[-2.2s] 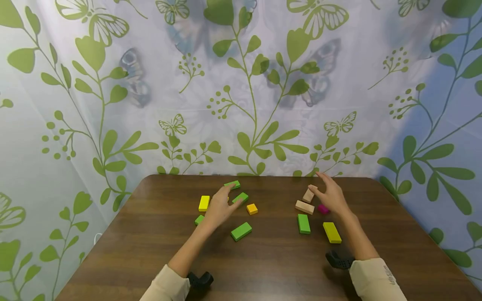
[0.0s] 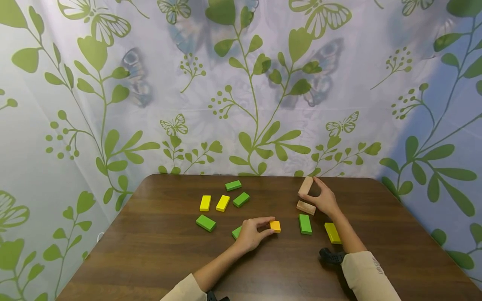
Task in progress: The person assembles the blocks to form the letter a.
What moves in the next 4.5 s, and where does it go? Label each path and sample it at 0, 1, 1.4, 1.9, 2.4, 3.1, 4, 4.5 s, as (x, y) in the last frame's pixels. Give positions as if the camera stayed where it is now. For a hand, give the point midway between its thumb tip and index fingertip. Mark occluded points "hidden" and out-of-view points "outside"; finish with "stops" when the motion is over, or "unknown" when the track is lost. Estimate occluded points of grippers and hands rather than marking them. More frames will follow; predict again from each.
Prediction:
small orange square block: (276, 226) (253, 221) (252, 220) (259, 222) (263, 220) stops
plain wooden block: (306, 186) (265, 205) stops
left hand: (278, 225) (256, 220) (254, 220) (260, 221) (265, 219) stops
right hand: (311, 186) (270, 204) (268, 207) (269, 203) (268, 203) (268, 211) (267, 212) unknown

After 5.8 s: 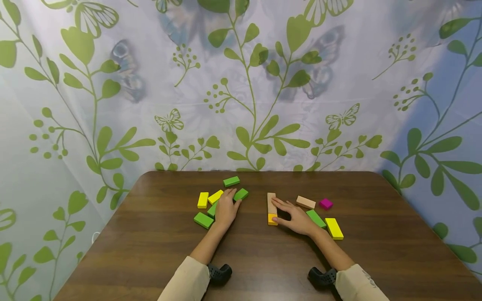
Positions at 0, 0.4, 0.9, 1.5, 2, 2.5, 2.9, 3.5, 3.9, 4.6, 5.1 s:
green rectangular block: (241, 195) (247, 193) (258, 195) stops
green rectangular block: (231, 181) (231, 181) (231, 181) (231, 181) (231, 181) (231, 181) (232, 180) (232, 181) (237, 183) (240, 194) (240, 196)
left hand: (243, 195) (249, 193) (259, 193) (258, 193) (258, 193) (247, 184) (232, 178) (232, 181) (236, 184) (240, 194) (240, 196)

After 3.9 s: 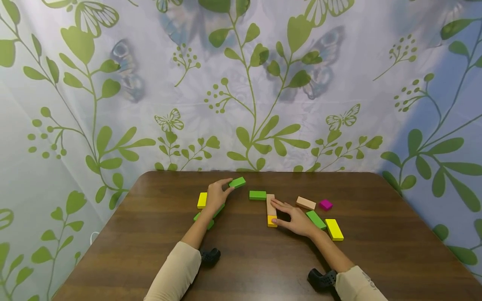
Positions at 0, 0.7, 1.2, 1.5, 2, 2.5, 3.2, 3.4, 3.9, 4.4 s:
green rectangular block: (237, 183) (240, 195) stops
yellow rectangular block: (215, 196) (215, 196) (215, 196) (215, 196) (215, 196) (216, 195) (217, 194) (218, 190) (249, 212) (251, 219)
left hand: (236, 184) (239, 195) (240, 196) (240, 196) (238, 194) (223, 191) (223, 192) (225, 190) (255, 211) (260, 219)

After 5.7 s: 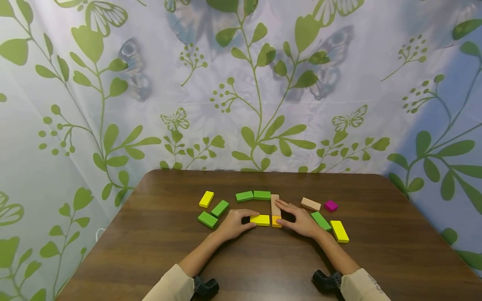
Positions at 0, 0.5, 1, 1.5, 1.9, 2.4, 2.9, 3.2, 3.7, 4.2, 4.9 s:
green rectangular block: (220, 208) (220, 208) (220, 208) (220, 208) (221, 208) (221, 208) (227, 208) (236, 224) (238, 232) (237, 240) (247, 248)
left hand: (261, 220) (264, 220) (261, 214) (230, 203) (225, 205) (227, 208) (233, 208) (243, 224) (244, 234) (242, 243) (253, 249)

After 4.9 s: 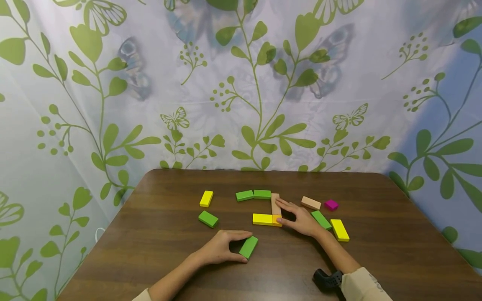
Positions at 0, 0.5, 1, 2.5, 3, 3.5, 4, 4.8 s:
green rectangular block: (248, 247) (274, 246) (276, 244) (278, 238) stops
left hand: (254, 248) (280, 248) (279, 245) (259, 224) (259, 224) unknown

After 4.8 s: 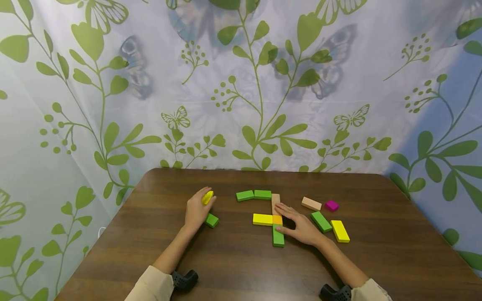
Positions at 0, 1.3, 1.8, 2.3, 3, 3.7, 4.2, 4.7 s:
yellow rectangular block: (207, 197) (235, 204) (242, 218) stops
left hand: (218, 194) (237, 205) (244, 219) (245, 220) (246, 221) (243, 216) (218, 215) (216, 220)

